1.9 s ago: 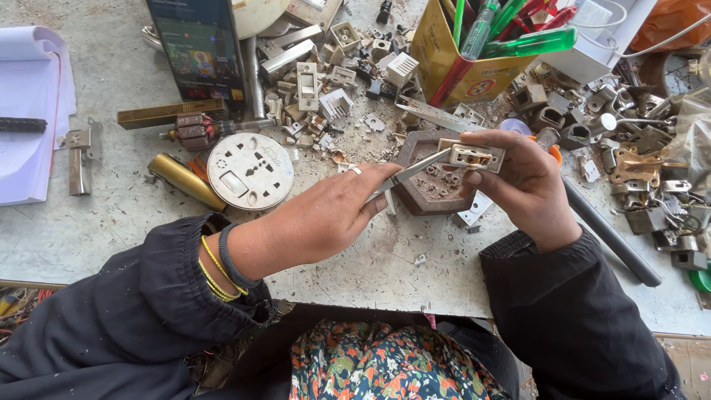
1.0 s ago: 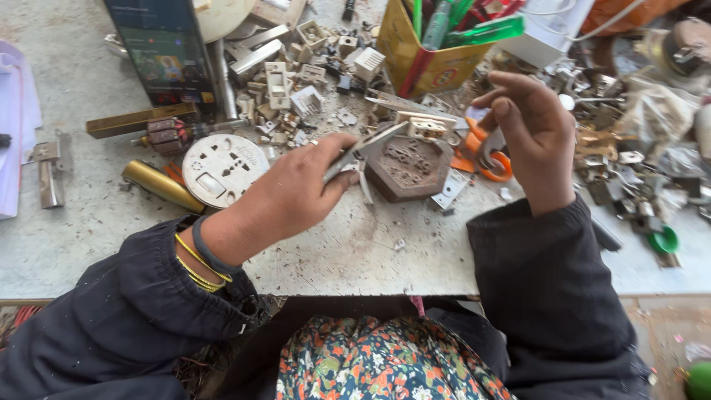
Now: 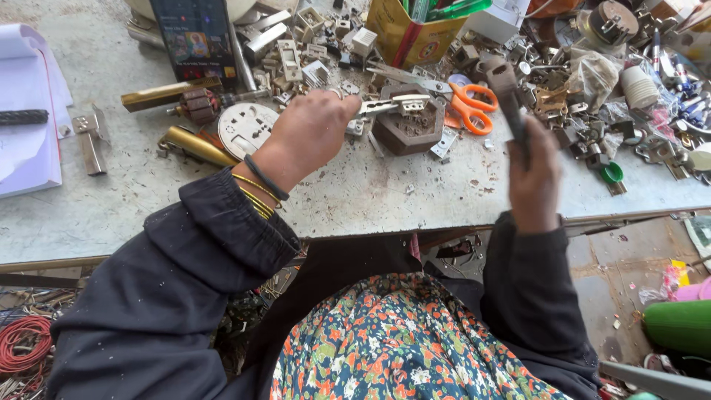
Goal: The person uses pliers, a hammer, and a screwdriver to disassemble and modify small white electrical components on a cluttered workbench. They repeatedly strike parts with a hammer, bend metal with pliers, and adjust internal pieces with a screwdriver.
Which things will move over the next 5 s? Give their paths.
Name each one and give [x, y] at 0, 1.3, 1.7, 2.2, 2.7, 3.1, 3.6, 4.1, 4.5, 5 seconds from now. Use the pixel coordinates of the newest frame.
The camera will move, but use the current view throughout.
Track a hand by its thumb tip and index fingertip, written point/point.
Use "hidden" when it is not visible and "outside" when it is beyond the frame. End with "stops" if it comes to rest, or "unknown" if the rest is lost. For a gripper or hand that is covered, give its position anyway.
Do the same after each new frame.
metal long-nose pliers: [364, 108] [360, 102] [357, 108] [361, 103] [370, 98] [365, 95] [366, 102] [361, 94] [357, 95] hidden
hammer with dark handle: [517, 120] [469, 140] [470, 139] [551, 108] [572, 97] [577, 90] [505, 119] [495, 125] [522, 144] [522, 144]
white plastic switch module: [411, 104] [409, 96] [405, 101] [410, 98] [417, 94] [415, 86] [411, 92] [411, 92] [411, 67] [371, 80]
left hand: [331, 118]/[340, 117] [326, 113]/[337, 104] [327, 111]/[338, 106] [328, 113]/[342, 104] [334, 105]/[356, 90] [333, 102]/[349, 93] [343, 112]/[347, 104] [358, 109]/[352, 91] [344, 110]/[344, 81] [372, 90]/[367, 48]
right hand: [510, 139]/[526, 113] [469, 157]/[469, 121] [474, 159]/[472, 121] [530, 132]/[518, 122] [541, 118]/[559, 88] [544, 118]/[562, 88] [507, 133]/[520, 108] [473, 122]/[477, 103] [415, 84]/[414, 57] [394, 90]/[386, 73]

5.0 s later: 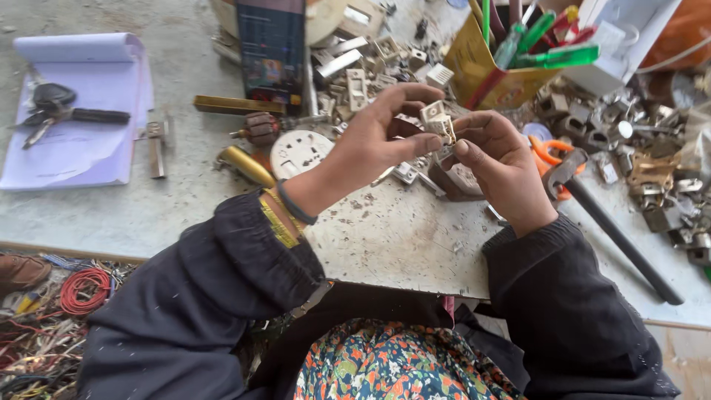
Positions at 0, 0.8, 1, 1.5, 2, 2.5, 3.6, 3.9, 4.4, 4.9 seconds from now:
metal long-nose pliers: hidden hidden hidden hidden [399, 145] [399, 145] [399, 145] [388, 143] [443, 121] [402, 94]
white plastic switch module: [439, 123] [427, 134] [431, 130] [411, 119] [402, 112] [401, 107] [372, 97] [375, 99] [398, 145] [375, 121]
left hand: [438, 147]/[441, 99] [438, 142]/[443, 118] [436, 132]/[449, 110] [420, 112]/[438, 103] [415, 101]/[433, 85] [419, 101]/[436, 87] [372, 78]/[396, 61] [369, 74]/[398, 63] [418, 125]/[428, 139] [401, 96]/[401, 109]
right hand: [462, 145]/[456, 125] [456, 152]/[463, 142] [456, 157]/[458, 142] [477, 140]/[477, 129] [664, 176]/[677, 177] outside [399, 203]/[390, 174] [408, 154]/[393, 143] [489, 147]/[496, 135] [501, 389]/[482, 336]

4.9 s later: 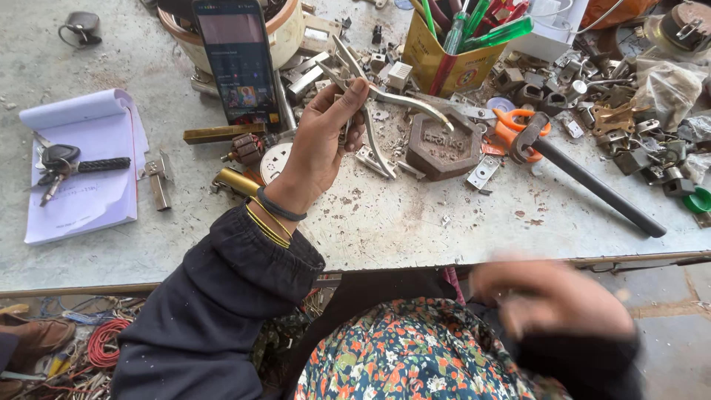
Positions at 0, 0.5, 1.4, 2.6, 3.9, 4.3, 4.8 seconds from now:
metal long-nose pliers: [364, 91] [372, 92] [367, 101] [375, 166] [385, 156] [384, 156] [384, 145]
white plastic switch module: [345, 120] hidden hidden [341, 91] [354, 99] [347, 97] [342, 83]
left hand: [357, 87]/[362, 101] [372, 93]/[370, 108] [364, 100]/[365, 113] [337, 71]/[350, 53] [351, 78]/[373, 61] [342, 82]/[365, 55] [351, 80]/[353, 42]
right hand: [504, 332]/[479, 290] [612, 341]/[599, 316] outside/[499, 353] [395, 173]/[366, 175] [394, 177]/[379, 174] [390, 199]/[378, 175] [403, 192]/[380, 149]

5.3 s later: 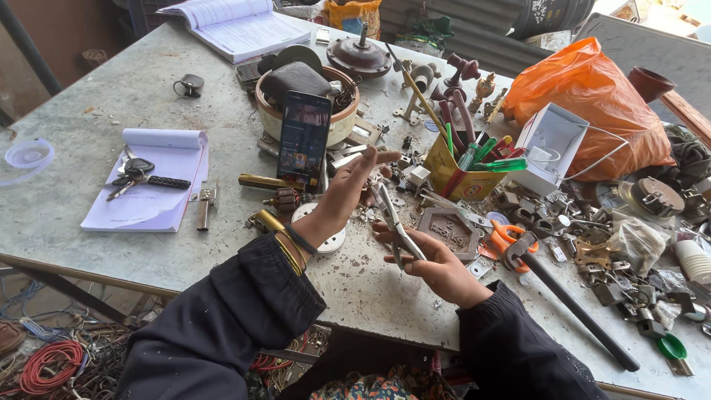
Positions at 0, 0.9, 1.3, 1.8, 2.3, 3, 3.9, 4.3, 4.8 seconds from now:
metal long-nose pliers: [396, 226] [397, 230] [403, 239] [404, 245] [443, 216] [408, 233] [411, 237] stops
white plastic switch module: [370, 172] [373, 182] [379, 191] [380, 190] [383, 195] [384, 188] [381, 185] [387, 190] hidden
left hand: [367, 153]/[396, 158] [369, 162]/[400, 171] [398, 186]/[408, 180] [391, 183]/[410, 199] [373, 164]/[413, 194] [374, 164]/[406, 176] [399, 182]/[405, 175] [408, 191]/[407, 179] [399, 184]/[409, 188]
right hand: [409, 272]/[383, 230] [402, 260]/[385, 242] [407, 249]/[392, 252] [416, 247]/[413, 273] [450, 231]/[432, 239] [416, 260]/[403, 253] [412, 256]/[408, 247] [410, 256]/[411, 253] [411, 256]/[417, 263]

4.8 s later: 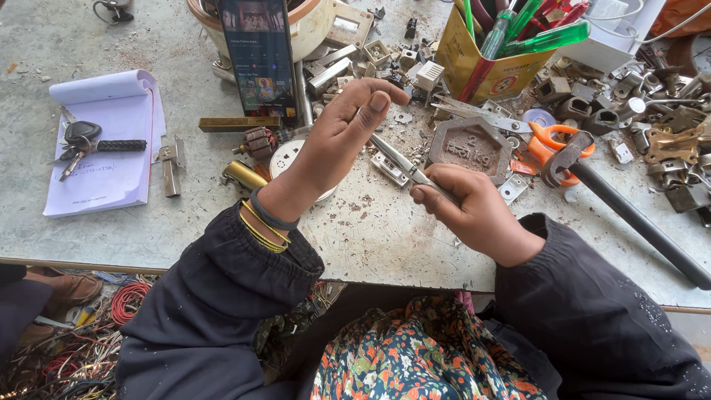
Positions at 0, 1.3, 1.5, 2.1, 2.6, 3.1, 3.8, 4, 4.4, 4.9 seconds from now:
left hand: [382, 103]/[404, 101] [375, 100]/[374, 118] [380, 99]/[371, 117] [341, 74]/[378, 111] [358, 89]/[386, 108] [384, 113]/[390, 123] [390, 112]/[388, 115] [388, 109]/[387, 118] [370, 88]/[381, 120] [344, 73]/[375, 106]
right hand: [416, 194]/[426, 199] [423, 192]/[426, 208] [420, 190]/[437, 193] [435, 183]/[408, 187] [440, 181]/[410, 181] [438, 185]/[418, 202] [424, 194]/[437, 205] [424, 194]/[442, 199] [422, 192]/[443, 192] [424, 200]/[396, 192]

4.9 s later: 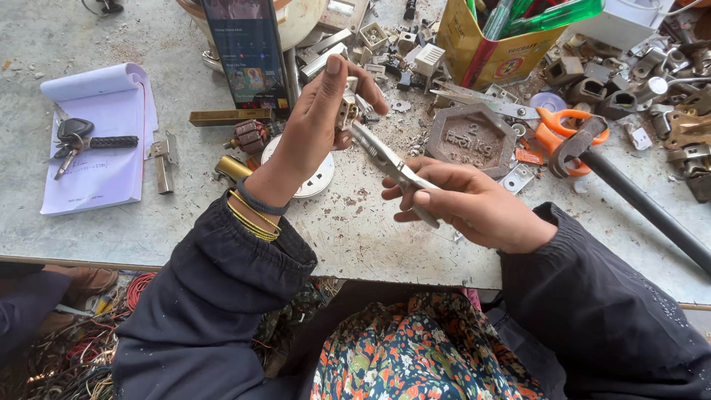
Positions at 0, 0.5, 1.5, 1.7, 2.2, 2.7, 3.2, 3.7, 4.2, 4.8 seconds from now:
metal long-nose pliers: [400, 172] [400, 169] [416, 169] [418, 165] [418, 168] [415, 163] [397, 164] [397, 160] [399, 158] [401, 166]
white plastic switch module: [348, 104] [348, 105] [365, 109] [365, 106] [362, 106] [355, 107] stops
left hand: [331, 61]/[368, 95] [331, 72]/[372, 96] [380, 111]/[375, 108] [382, 106]/[375, 101] [383, 105]/[370, 95] [363, 88]/[377, 120] [327, 63]/[374, 95] [335, 75]/[376, 95] [336, 79]/[374, 95] [371, 111]/[375, 106]
right hand: [422, 195]/[393, 186] [429, 194]/[398, 189] [425, 181]/[425, 203] [418, 186]/[436, 196] [414, 187]/[438, 185] [412, 183]/[432, 184] [421, 204]/[390, 184] [428, 189]/[398, 182] [432, 186]/[405, 186] [436, 186]/[410, 190]

